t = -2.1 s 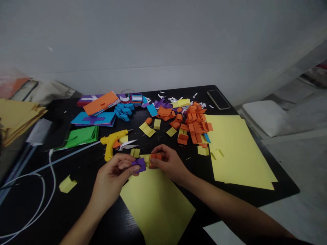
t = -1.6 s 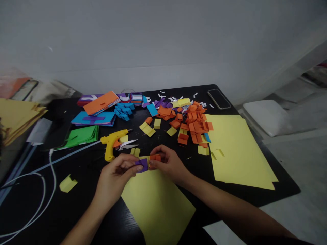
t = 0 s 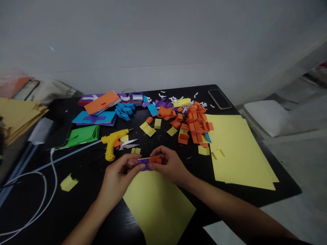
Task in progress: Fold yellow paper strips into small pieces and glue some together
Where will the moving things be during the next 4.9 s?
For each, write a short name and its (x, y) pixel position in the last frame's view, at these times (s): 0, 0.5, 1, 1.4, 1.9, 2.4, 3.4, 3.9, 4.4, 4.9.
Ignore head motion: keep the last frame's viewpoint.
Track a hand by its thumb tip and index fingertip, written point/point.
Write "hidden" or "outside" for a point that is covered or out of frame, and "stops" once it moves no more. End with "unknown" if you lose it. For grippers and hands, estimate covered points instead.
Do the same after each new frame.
purple and orange folded paper piece: (150, 162) (149, 163) (149, 163) (149, 162) (149, 166) (149, 166) (148, 162) (147, 163) (147, 162) (169, 133)
left hand: (144, 165)/(141, 159) (144, 165)/(142, 166) (144, 164)/(142, 166) (144, 164)/(143, 166) (146, 165)/(146, 168) (146, 165)/(144, 170) (145, 165)/(143, 172) (146, 166)/(143, 173) (146, 165)/(143, 173) (137, 180)/(132, 181)
right hand: (145, 169)/(152, 158) (145, 169)/(151, 159) (144, 170)/(151, 157) (144, 169)/(151, 159) (143, 173)/(149, 161) (142, 175)/(148, 165) (145, 169)/(152, 162) (146, 162)/(151, 162) (144, 168)/(150, 163) (172, 134)/(168, 130)

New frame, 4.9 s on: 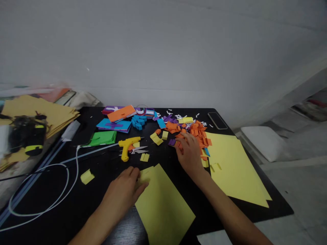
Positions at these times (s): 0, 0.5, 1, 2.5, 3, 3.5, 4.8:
large yellow paper sheet: (162, 206) (163, 210) (127, 202) (136, 189) stops
yellow paper strip: hidden hidden (159, 216) (169, 159) (158, 147) (148, 145) (131, 166)
left hand: (145, 181)/(140, 183) (143, 191)/(140, 185) (135, 166)/(130, 166) (158, 138)/(155, 141) (146, 137)/(146, 136) (157, 141)/(152, 147) (154, 143)/(149, 150)
right hand: (178, 144)/(174, 140) (155, 185)/(153, 164) (154, 180)/(153, 160) (166, 143)/(166, 140) (160, 130)/(162, 135) (152, 147)/(153, 149) (156, 143)/(155, 145)

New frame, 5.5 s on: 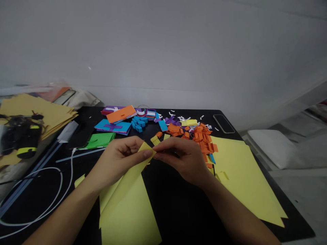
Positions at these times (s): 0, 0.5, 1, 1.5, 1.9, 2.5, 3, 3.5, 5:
yellow paper strip: (123, 184) (121, 188) (121, 189) (123, 187) (132, 185) (133, 186) (152, 137) (146, 152) (166, 192)
left hand: (152, 151)/(148, 158) (152, 155)/(146, 160) (152, 155)/(147, 160) (153, 152)/(148, 160) (148, 144)/(149, 153) (154, 147)/(150, 158) (142, 150)/(135, 158) (132, 134)/(125, 145) (147, 156)/(151, 149)
right hand: (154, 156)/(153, 151) (153, 158)/(152, 154) (153, 158)/(152, 154) (151, 156)/(154, 158) (154, 151)/(156, 155) (152, 149)/(155, 152) (181, 123)/(180, 128) (175, 185)/(164, 167) (150, 155)/(151, 148)

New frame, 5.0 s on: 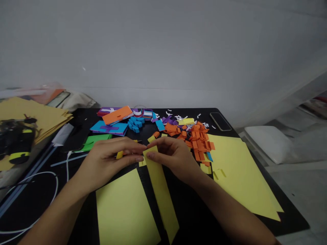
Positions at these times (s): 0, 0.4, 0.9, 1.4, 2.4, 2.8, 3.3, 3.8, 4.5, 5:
yellow paper strip: (162, 193) (162, 192) (162, 194) (163, 195) (157, 177) (154, 169) (162, 181) (160, 174) (161, 179) (157, 178)
left hand: (143, 157)/(146, 150) (145, 156)/(147, 154) (144, 158)/(147, 154) (146, 158)/(148, 154) (142, 150)/(138, 157) (140, 145)/(136, 153) (149, 150)/(145, 156) (138, 163)/(133, 172) (151, 178)/(154, 180) (152, 174)/(153, 176)
right hand: (145, 156)/(147, 149) (143, 158)/(145, 151) (144, 158)/(146, 150) (144, 159)/(146, 150) (147, 151)/(150, 150) (145, 149)/(146, 153) (141, 157)/(143, 162) (168, 170)/(169, 174) (167, 170)/(166, 179) (163, 172)/(161, 172)

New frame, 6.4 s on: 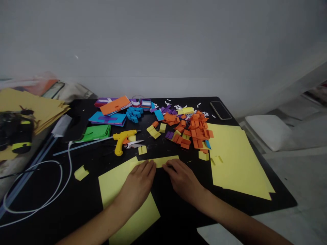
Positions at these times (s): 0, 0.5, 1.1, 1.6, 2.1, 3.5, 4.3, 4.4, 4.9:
left hand: (146, 175)/(156, 165) (149, 179)/(157, 165) (144, 179)/(154, 168) (132, 184)/(135, 174) (134, 181)/(136, 173) (153, 166)/(152, 170) (129, 169)/(124, 177) (127, 169)/(122, 178) (142, 181)/(148, 174)
right hand: (171, 171)/(162, 167) (187, 168)/(179, 163) (167, 172)/(160, 165) (167, 170)/(160, 165) (144, 167)/(145, 169) (164, 164)/(164, 166) (164, 165)/(164, 167) (164, 165)/(164, 167) (147, 168)/(149, 170)

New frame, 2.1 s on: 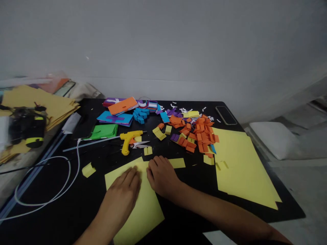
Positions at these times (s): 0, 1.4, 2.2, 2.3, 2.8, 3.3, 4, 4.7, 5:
yellow paper strip: (157, 164) (160, 164) (156, 165) (156, 165) (157, 164) (157, 165) (165, 164) (163, 166) (157, 155)
left hand: (139, 181)/(141, 173) (158, 167)/(157, 171) (134, 169)/(130, 177) (132, 169)/(127, 177) (147, 181)/(153, 175) (148, 181)/(152, 174) (156, 168)/(158, 163) (156, 168)/(155, 166) (159, 159)/(155, 159)
right hand: (149, 168)/(150, 169) (169, 166)/(168, 168) (169, 166)/(169, 169) (169, 166)/(169, 169) (152, 169)/(153, 171) (174, 167)/(173, 170) (186, 162)/(185, 164) (170, 138)/(170, 141) (169, 141)/(169, 139)

